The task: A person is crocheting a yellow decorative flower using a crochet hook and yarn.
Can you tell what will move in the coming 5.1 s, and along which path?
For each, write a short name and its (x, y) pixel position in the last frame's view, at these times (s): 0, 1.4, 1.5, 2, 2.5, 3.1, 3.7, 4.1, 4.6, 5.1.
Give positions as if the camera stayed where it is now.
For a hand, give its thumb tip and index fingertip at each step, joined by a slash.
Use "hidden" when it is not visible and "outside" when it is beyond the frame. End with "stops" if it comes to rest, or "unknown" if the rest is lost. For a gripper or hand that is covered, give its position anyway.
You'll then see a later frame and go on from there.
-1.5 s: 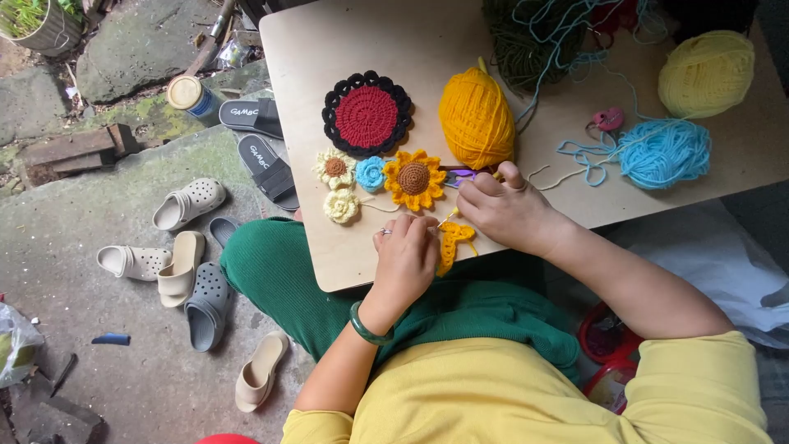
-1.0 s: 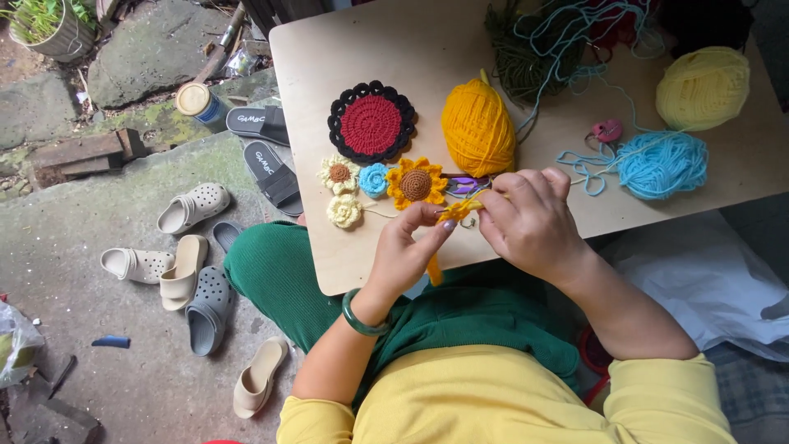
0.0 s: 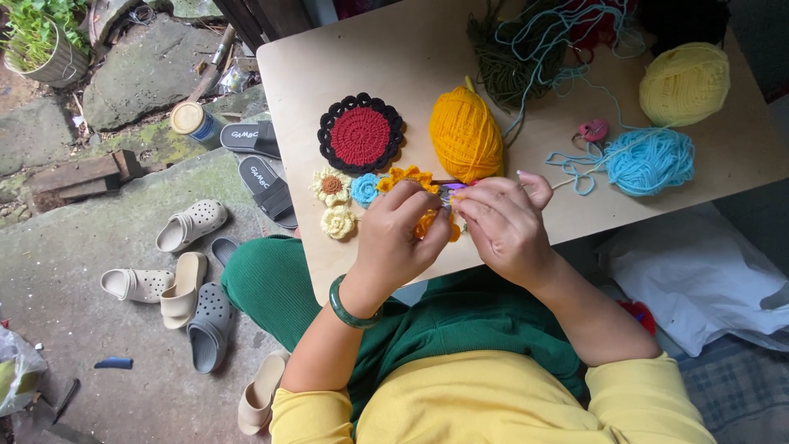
yellow crochet flower piece: (439, 224) (463, 236) (472, 233) (497, 221) (504, 224) (482, 224) (475, 230) (488, 230) (509, 243) (485, 242)
yellow-handled crochet hook: hidden hidden hidden hidden hidden hidden (537, 224) (554, 223) (569, 222) (584, 237)
left hand: (449, 211)/(444, 209) (454, 213)/(458, 210) (465, 214)/(470, 208) (492, 220)/(500, 201) (487, 217)/(495, 192) (491, 221)/(495, 180) (491, 221)/(494, 172) (497, 247)/(506, 182) (494, 246)/(507, 189) (487, 242)/(504, 195)
right hand: (458, 208)/(455, 207) (466, 233)/(461, 212) (482, 226)/(475, 211) (496, 224)/(488, 212) (511, 220)/(501, 228) (503, 223)/(485, 214) (575, 257)/(530, 217) (525, 225)/(529, 215) (546, 227)/(546, 221) (538, 244)/(536, 237)

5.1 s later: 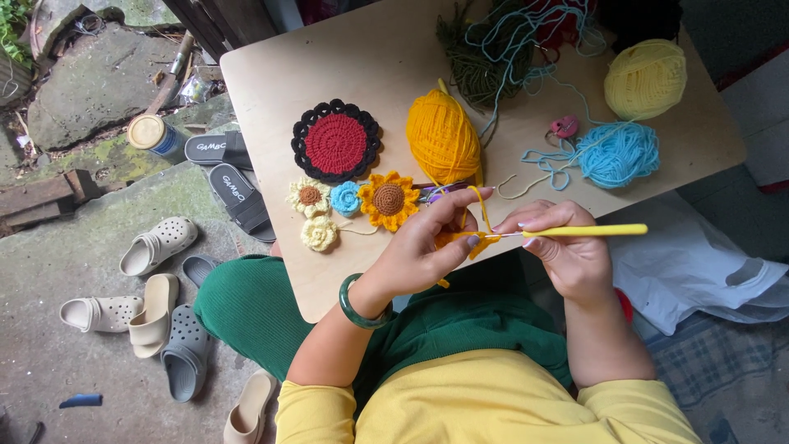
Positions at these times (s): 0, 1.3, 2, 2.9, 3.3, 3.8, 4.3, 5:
yellow crochet flower piece: (473, 243) (483, 241) (483, 245) (500, 266) (506, 260) (510, 251) (512, 257) (495, 251)
yellow-handled crochet hook: (570, 232) (584, 260) (549, 218) (566, 222) (555, 217) (569, 216) (563, 210) (561, 213)
left hand: (476, 242)/(489, 195) (478, 242)/(492, 195) (496, 255)/(500, 191) (496, 254)/(512, 209) (498, 248)/(508, 190) (497, 254)/(483, 172) (469, 236)/(465, 216) (480, 252)/(501, 224)
right hand: (526, 241)/(523, 234) (532, 257)/(530, 249) (535, 230)/(527, 224) (544, 245)/(534, 243) (540, 233)/(529, 232) (541, 238)/(529, 236) (545, 233)/(532, 232) (537, 230)/(526, 229)

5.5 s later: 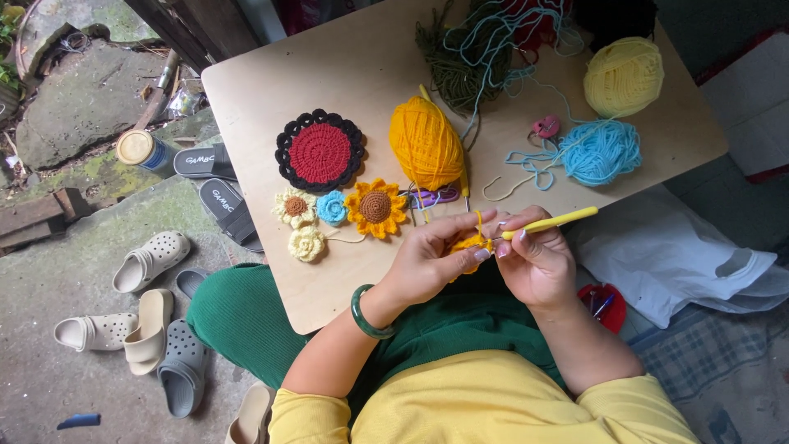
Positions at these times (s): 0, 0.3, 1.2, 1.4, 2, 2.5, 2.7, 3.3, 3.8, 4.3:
yellow crochet flower piece: (472, 248) (461, 253) (456, 263) (471, 253) (505, 258) (486, 254) (482, 259) (479, 263) (477, 253) (483, 237)
yellow-handled crochet hook: (542, 224) (546, 224) (557, 235) (552, 227) (556, 233) (554, 242) (555, 256) (552, 273) (539, 248) (544, 243)
left hand: (490, 257)/(494, 216) (480, 267)/(490, 215) (464, 275)/(498, 236) (488, 270)/(499, 219) (502, 263)/(500, 213) (498, 258)/(490, 199) (498, 258)/(491, 206) (503, 269)/(501, 214) (492, 249)/(470, 185) (482, 244)/(458, 177)
right hand: (520, 235)/(511, 234) (524, 234)/(518, 231) (530, 249)/(520, 247) (528, 241)/(520, 239) (530, 245)/(522, 239) (524, 245)/(517, 239) (513, 249)/(505, 246) (509, 254)/(500, 253) (505, 247)/(499, 244) (508, 242)/(501, 234)

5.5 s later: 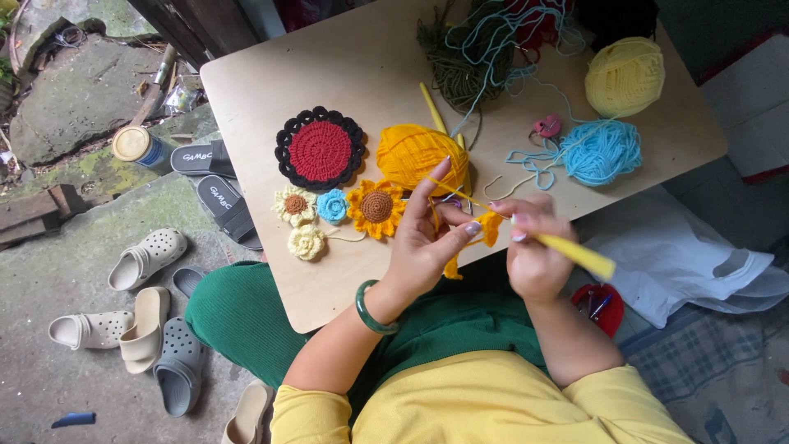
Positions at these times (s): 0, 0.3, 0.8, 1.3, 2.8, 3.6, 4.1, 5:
yellow crochet flower piece: (487, 227) (489, 237) (475, 235) (481, 238) (490, 235) (483, 249) (488, 249) (493, 252)
yellow-handled crochet hook: (557, 244) (559, 224) (560, 225) (537, 269) (519, 285) (558, 242) (559, 235) (557, 266)
left hand: (479, 231)/(446, 163) (481, 237)/(468, 170) (463, 227)/(450, 165) (481, 234)/(463, 170) (492, 240)/(478, 183) (475, 241)/(466, 182) (483, 242)/(476, 184) (491, 253)/(483, 188)
right hand: (522, 236)/(513, 233) (529, 229)/(529, 223) (519, 227)/(511, 228) (491, 241)/(495, 237) (483, 246)/(494, 253) (525, 244)/(528, 241) (534, 239)/(532, 234) (513, 260)/(508, 255)

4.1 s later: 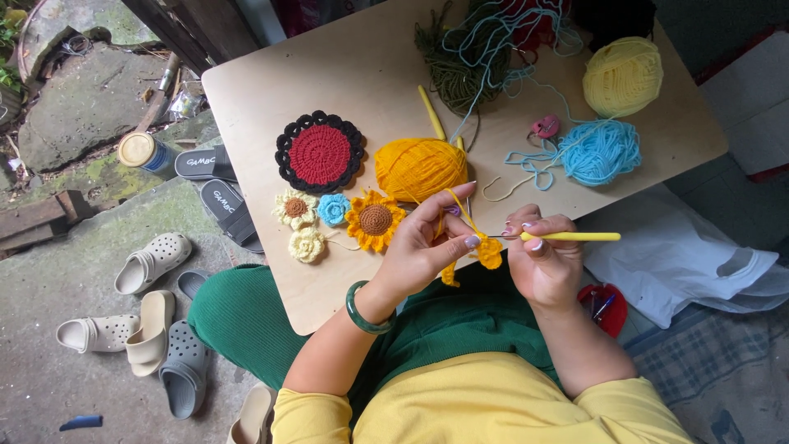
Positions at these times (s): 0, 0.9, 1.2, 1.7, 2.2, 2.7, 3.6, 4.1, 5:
yellow crochet flower piece: (486, 250) (491, 253) (488, 236) (478, 242) (472, 255) (466, 250) (479, 248) (492, 228) (472, 236)
yellow-handled crochet hook: (557, 236) (554, 267) (516, 288) (555, 240) (559, 219) (544, 243) (550, 251) (531, 270) (543, 213)
left hand: (481, 243)/(473, 186) (489, 254)/(480, 190) (488, 244)/(478, 186) (472, 237)/(460, 175) (474, 248)/(476, 190) (481, 251)/(471, 181) (486, 251)/(460, 176) (487, 240)/(466, 179) (463, 235)/(457, 171)
right hand: (532, 239)/(530, 235) (510, 261)/(506, 256) (480, 248)/(485, 256) (522, 239)/(521, 239) (538, 228)/(534, 223) (505, 245)/(501, 244) (507, 245)/(501, 247) (497, 249)/(489, 248) (508, 224)/(505, 220)

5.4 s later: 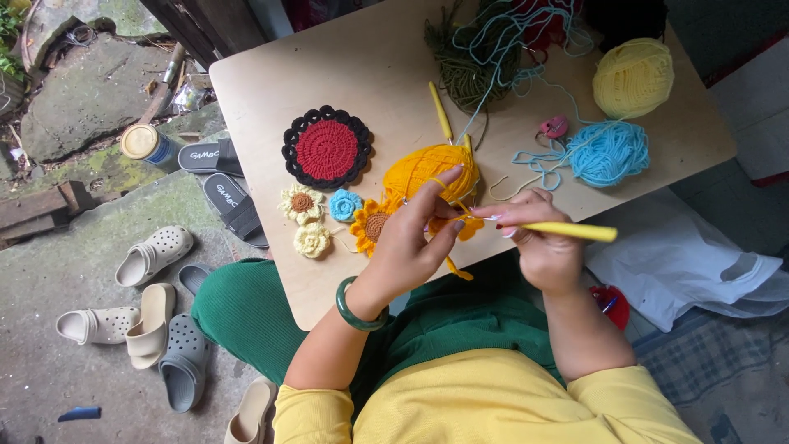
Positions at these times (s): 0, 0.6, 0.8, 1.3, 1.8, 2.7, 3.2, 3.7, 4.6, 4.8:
yellow crochet flower piece: (466, 226) (471, 233) (473, 234) (477, 230) (486, 231) (485, 240) (489, 247) (480, 268) (496, 247) (492, 247)
yellow-handled crochet hook: (552, 228) (556, 229) (551, 204) (531, 269) (551, 226) (553, 213) (553, 229) (569, 245) (524, 300) (551, 251)
left hand: (457, 223)/(457, 167) (466, 230)/(457, 166) (464, 229)/(462, 166) (478, 234)/(473, 181) (476, 228)/(467, 172) (474, 238)/(480, 188) (484, 244)/(485, 191) (482, 262)/(491, 206) (500, 255)/(496, 193) (487, 246)/(481, 183)
right hand: (502, 228)/(495, 226) (520, 230)/(508, 227) (533, 213)/(521, 214) (488, 239)/(482, 245) (525, 231)/(519, 220) (536, 219)/(527, 211) (529, 235)/(520, 228) (534, 254)/(526, 251) (488, 257)/(492, 269) (511, 245)/(504, 240)

